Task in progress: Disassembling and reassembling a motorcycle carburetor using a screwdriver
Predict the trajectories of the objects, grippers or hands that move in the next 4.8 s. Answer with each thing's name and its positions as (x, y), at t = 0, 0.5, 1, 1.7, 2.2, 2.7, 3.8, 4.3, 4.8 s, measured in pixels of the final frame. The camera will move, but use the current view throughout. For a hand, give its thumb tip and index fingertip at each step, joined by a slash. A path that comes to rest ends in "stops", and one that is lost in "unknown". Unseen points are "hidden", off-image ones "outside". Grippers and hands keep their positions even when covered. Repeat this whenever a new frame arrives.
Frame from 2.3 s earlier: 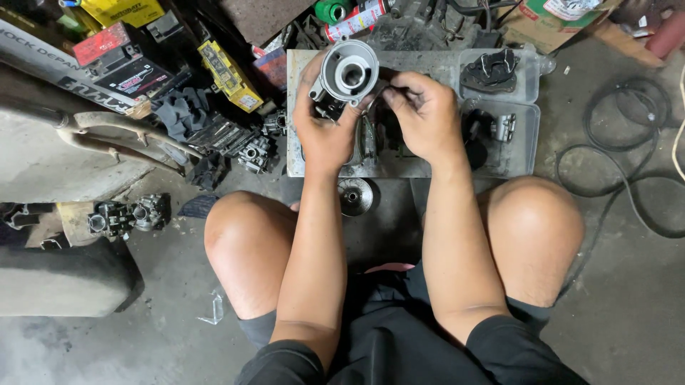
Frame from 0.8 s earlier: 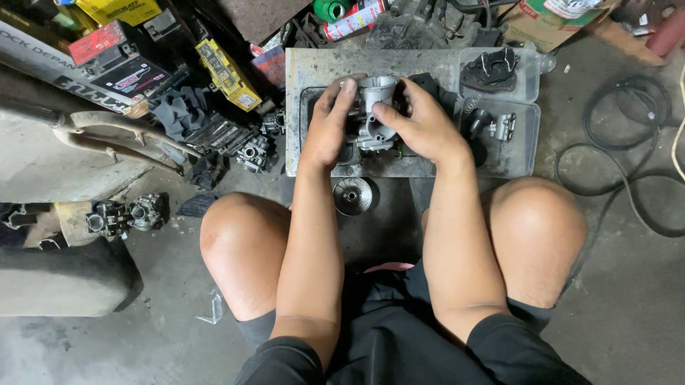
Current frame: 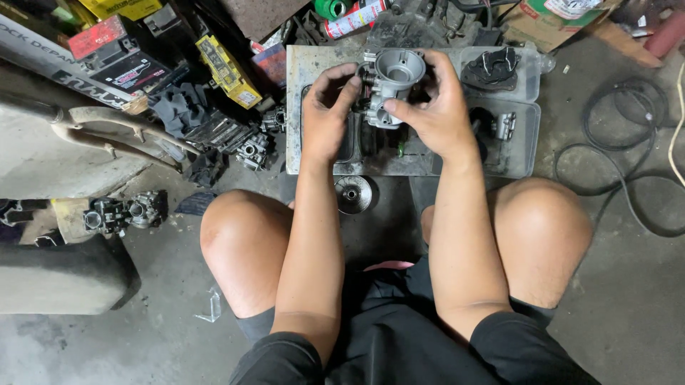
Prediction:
silver carburetor body: (390, 88) (396, 87) (398, 90) (404, 96) (413, 88) (422, 81) (421, 79) (400, 98) (383, 114)
left hand: (357, 85)/(356, 69) (360, 89)/(361, 81) (352, 89)/(344, 72) (383, 101)/(375, 91) (364, 86)/(372, 115) (357, 82)/(394, 102) (358, 82)/(378, 107) (346, 78)/(364, 80) (351, 82)/(376, 80)
right hand: (390, 108)/(417, 56) (405, 97)/(422, 54) (410, 87)/(414, 61) (432, 70)/(403, 89) (444, 64)/(412, 75) (460, 61)/(424, 69) (455, 59)/(420, 67) (427, 71)/(398, 85) (411, 73)/(379, 113)

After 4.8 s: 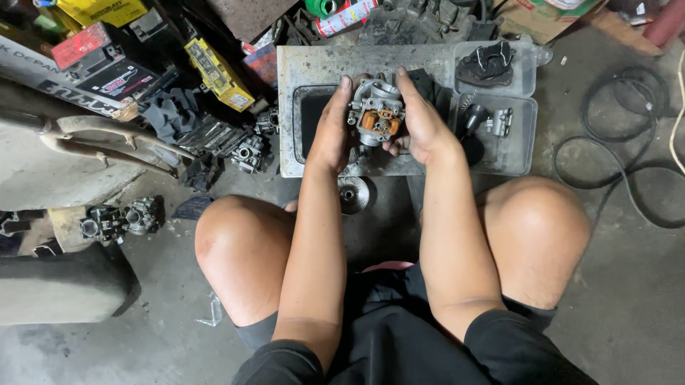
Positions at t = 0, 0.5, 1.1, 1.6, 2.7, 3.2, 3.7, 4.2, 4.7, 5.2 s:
silver carburetor body: (377, 113) (356, 107) (360, 112) (351, 106) (351, 105) (350, 106) (350, 107) (352, 107) (351, 106) (348, 103)
left hand: (342, 82)/(369, 79) (311, 82)/(350, 91) (323, 83)/(345, 95) (306, 84)/(337, 85) (305, 86)/(342, 94) (304, 86)/(338, 91) (302, 87)/(339, 95) (304, 88)/(337, 99) (302, 92)/(333, 86) (301, 89)/(330, 84)
right hand: (404, 71)/(373, 113) (387, 86)/(372, 101) (383, 109)/(378, 94) (376, 110)/(371, 84) (371, 124)/(370, 81) (370, 128)/(371, 84) (366, 131)/(371, 85) (373, 114)/(373, 86) (394, 84)/(380, 74) (388, 96)/(391, 76)

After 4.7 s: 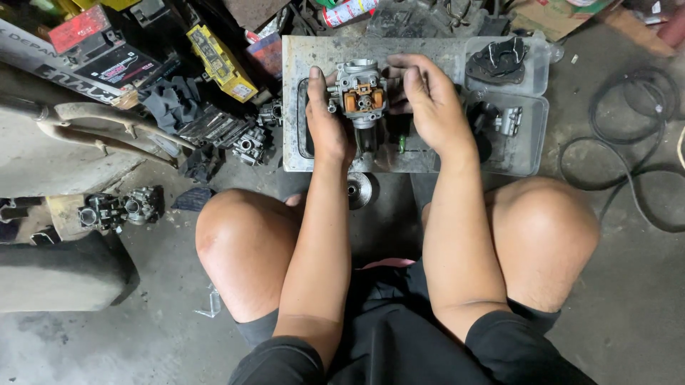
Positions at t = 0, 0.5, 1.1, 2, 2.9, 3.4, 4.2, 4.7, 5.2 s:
silver float bowl cover: (508, 121) (508, 121) (522, 110) (539, 98) (428, 84) (443, 75) (366, 94) (379, 87) (379, 85)
left hand: (309, 78)/(342, 72) (308, 75)/(339, 70) (330, 82)/(359, 78) (332, 76)/(360, 79) (329, 78)/(360, 87) (321, 77)/(349, 83) (318, 80)/(346, 86) (322, 79)/(352, 88) (316, 81)/(347, 85)
right hand: (407, 72)/(392, 61) (399, 85)/(404, 63) (482, 86)/(501, 76) (538, 94)/(544, 90) (446, 90)/(448, 54) (424, 97)/(454, 50) (356, 123)/(375, 71) (368, 115)/(394, 70) (365, 112)/(394, 64)

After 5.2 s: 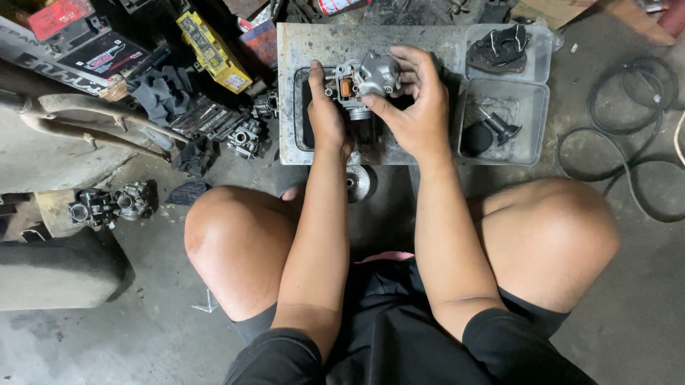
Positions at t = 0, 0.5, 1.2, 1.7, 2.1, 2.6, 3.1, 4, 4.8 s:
silver float bowl cover: (378, 75) (407, 61) (399, 70) (375, 79) (378, 87) (375, 87) (376, 78) (394, 88) (406, 76)
right hand: (363, 102)/(394, 51) (447, 59)/(405, 46) (380, 95)/(406, 39) (353, 104)/(392, 61) (371, 113)/(375, 62) (358, 117)/(368, 63) (366, 109)/(389, 52) (375, 104)/(411, 75) (386, 89)/(408, 42)

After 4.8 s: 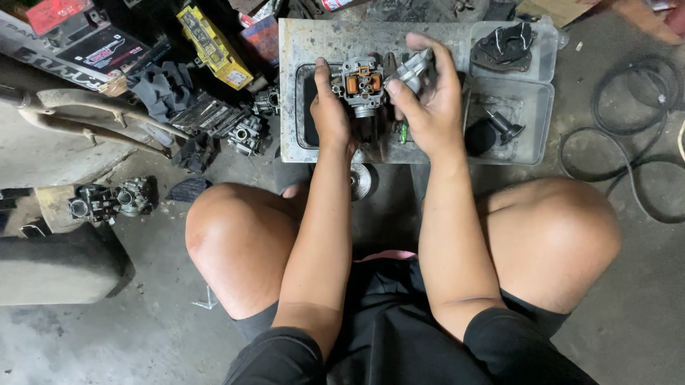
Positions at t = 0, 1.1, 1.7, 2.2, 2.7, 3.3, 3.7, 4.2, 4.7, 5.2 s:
silver carburetor body: (362, 84) (363, 86) (366, 88) (369, 87) (376, 85) (382, 87) (386, 85) (389, 87) (386, 87) (363, 83)
silver float bowl cover: (411, 73) (410, 64) (373, 83) (374, 85) (381, 81) (384, 81) (389, 76) (391, 81) (388, 81) (362, 75)
left hand: (317, 67)/(348, 74) (318, 67)/(349, 70) (325, 67)/(350, 71) (328, 66)/(359, 76) (359, 79)/(356, 74) (366, 78)/(369, 74) (379, 97)/(368, 72) (388, 96)/(371, 57) (390, 104)/(380, 58) (353, 92)/(352, 59)
right hand: (391, 86)/(413, 39) (392, 95)/(418, 34) (365, 116)/(374, 75) (366, 114)/(373, 74) (364, 128)/(384, 52) (395, 80)/(391, 46) (403, 79)/(399, 43) (408, 85)/(398, 49) (404, 85)/(393, 51) (426, 83)/(429, 78)

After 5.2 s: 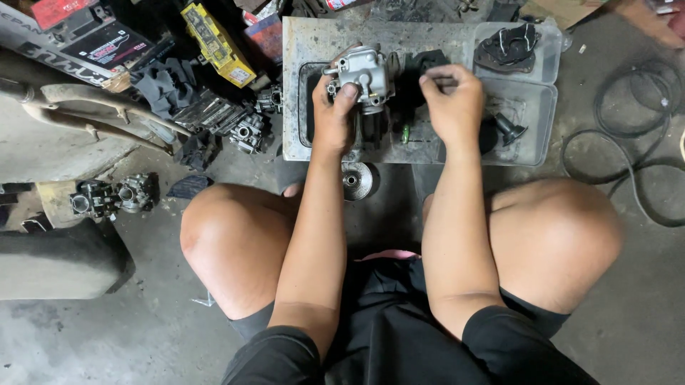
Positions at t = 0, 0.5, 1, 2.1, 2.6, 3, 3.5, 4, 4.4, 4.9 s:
small metal screw: hidden hidden hidden (398, 95) (379, 89) stops
left hand: (354, 89)/(353, 57) (351, 85)/(350, 67) (344, 83)/(351, 67) (349, 78)/(353, 69) (354, 74)/(354, 69) (353, 71)/(350, 65) (354, 71)/(351, 67) (357, 77)/(344, 65) (363, 78)/(354, 63) (353, 75)/(350, 66)
right hand: (427, 82)/(430, 77) (409, 140)/(417, 122) (409, 134)/(417, 124) (403, 103)/(404, 82) (384, 95)/(389, 85) (377, 96)/(385, 92) (380, 96)/(386, 89) (381, 112)/(390, 101) (417, 119)/(417, 115) (419, 131)/(414, 120)

